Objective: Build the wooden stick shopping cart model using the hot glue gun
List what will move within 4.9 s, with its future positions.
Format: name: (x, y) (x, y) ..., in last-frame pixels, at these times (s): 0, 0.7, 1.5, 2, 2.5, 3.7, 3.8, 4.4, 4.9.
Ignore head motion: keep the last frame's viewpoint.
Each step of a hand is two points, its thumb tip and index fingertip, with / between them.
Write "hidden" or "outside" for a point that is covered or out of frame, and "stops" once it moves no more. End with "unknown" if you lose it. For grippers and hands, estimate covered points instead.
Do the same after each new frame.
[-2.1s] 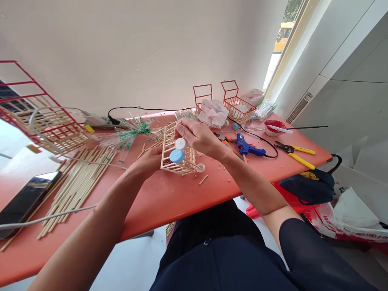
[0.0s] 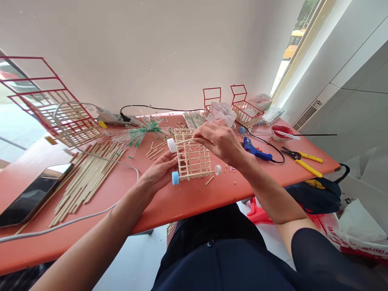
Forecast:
wooden axle stick with white bottle cap wheel: (183, 142) (177, 136) (174, 134) (174, 135) (175, 134) (194, 129) (196, 129) (192, 129) (192, 128)
blue hot glue gun: (253, 150) (253, 150) (253, 150) (253, 150) (253, 150) (253, 150) (253, 150) (251, 150) (270, 135)
left hand: (183, 159)/(182, 150) (183, 158)/(184, 154) (174, 143)/(169, 142) unknown
right hand: (194, 138)/(194, 141) (188, 132)/(189, 138) (185, 132)/(186, 137) (186, 131)/(186, 134) (187, 131)/(186, 134) (222, 124)/(221, 119) (239, 133)/(239, 129) (258, 156)/(255, 149) (262, 143)/(262, 143)

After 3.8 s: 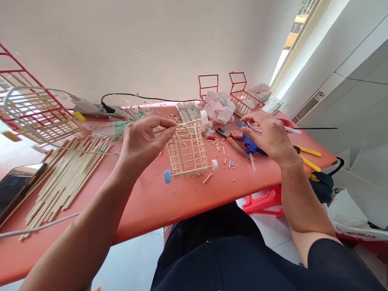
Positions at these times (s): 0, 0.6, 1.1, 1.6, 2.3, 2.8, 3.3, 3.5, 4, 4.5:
blue hot glue gun: (250, 145) (249, 145) (271, 129) (230, 135) (220, 134) (219, 134) (219, 133) (220, 133) (219, 133) (220, 139)
right hand: (239, 126)/(238, 122) (256, 151)/(254, 143) (263, 137)/(262, 137) (229, 143)/(230, 146) (219, 143)/(225, 146) (217, 143)/(225, 147) (218, 142)/(227, 147) (218, 142)/(226, 146) (217, 143)/(225, 146) (219, 148)/(226, 150)

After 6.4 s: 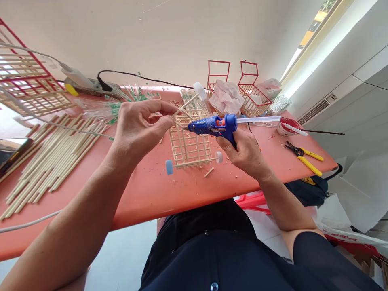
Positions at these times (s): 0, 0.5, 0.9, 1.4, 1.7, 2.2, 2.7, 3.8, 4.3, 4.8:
wooden axle stick with white bottle cap wheel: (188, 103) (190, 103) (184, 105) (183, 103) (181, 100) (180, 99) (180, 99) (178, 98) stops
left hand: (172, 117)/(180, 111) (175, 114)/(179, 109) (167, 119)/(179, 119) (164, 117)/(175, 114) (163, 116)/(174, 110) (165, 115)/(175, 112) (165, 115)/(173, 113) (163, 115)/(175, 110) stops

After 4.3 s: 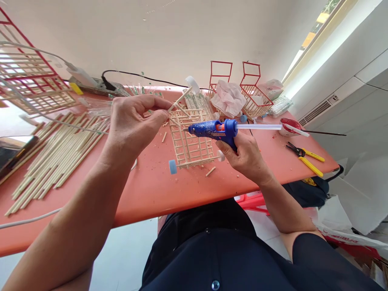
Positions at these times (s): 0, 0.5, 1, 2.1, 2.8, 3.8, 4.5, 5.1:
blue hot glue gun: (217, 130) (220, 126) (235, 125) (232, 127) stops
right hand: (214, 140)/(222, 144) (216, 138)/(221, 138) (229, 138)/(230, 143) (228, 137)/(232, 140) (222, 137)/(228, 138) (224, 138)/(226, 135) (227, 136)/(229, 135) (223, 138)/(227, 138)

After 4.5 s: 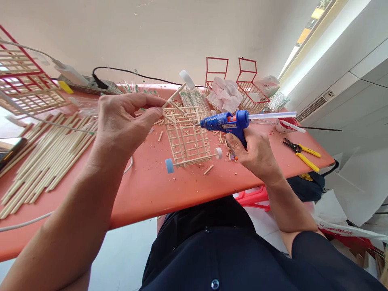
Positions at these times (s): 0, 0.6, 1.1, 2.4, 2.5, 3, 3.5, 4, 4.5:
wooden axle stick with white bottle cap wheel: (176, 93) (176, 93) (175, 94) (182, 96) stops
blue hot glue gun: (229, 123) (226, 123) (225, 132) (226, 125) stops
left hand: (160, 109)/(167, 103) (162, 110)/(167, 103) (162, 110)/(168, 103) (165, 107)/(173, 102) (165, 106)/(172, 101) (166, 106)/(173, 102) stops
right hand: (224, 133)/(226, 133) (219, 135)/(224, 136) (221, 142)/(222, 142) (220, 137)/(223, 138) stops

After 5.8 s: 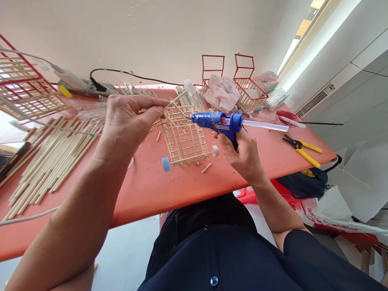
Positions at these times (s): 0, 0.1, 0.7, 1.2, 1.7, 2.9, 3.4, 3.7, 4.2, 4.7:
blue hot glue gun: (221, 122) (221, 122) (222, 120) (222, 121) (218, 125) (211, 127) (223, 121) stops
right hand: (217, 135)/(218, 136) (217, 134)/(217, 135) (217, 134)/(220, 135) (217, 134)/(220, 135) (215, 139)/(215, 135) (208, 139)/(209, 135) (215, 136)/(220, 136) stops

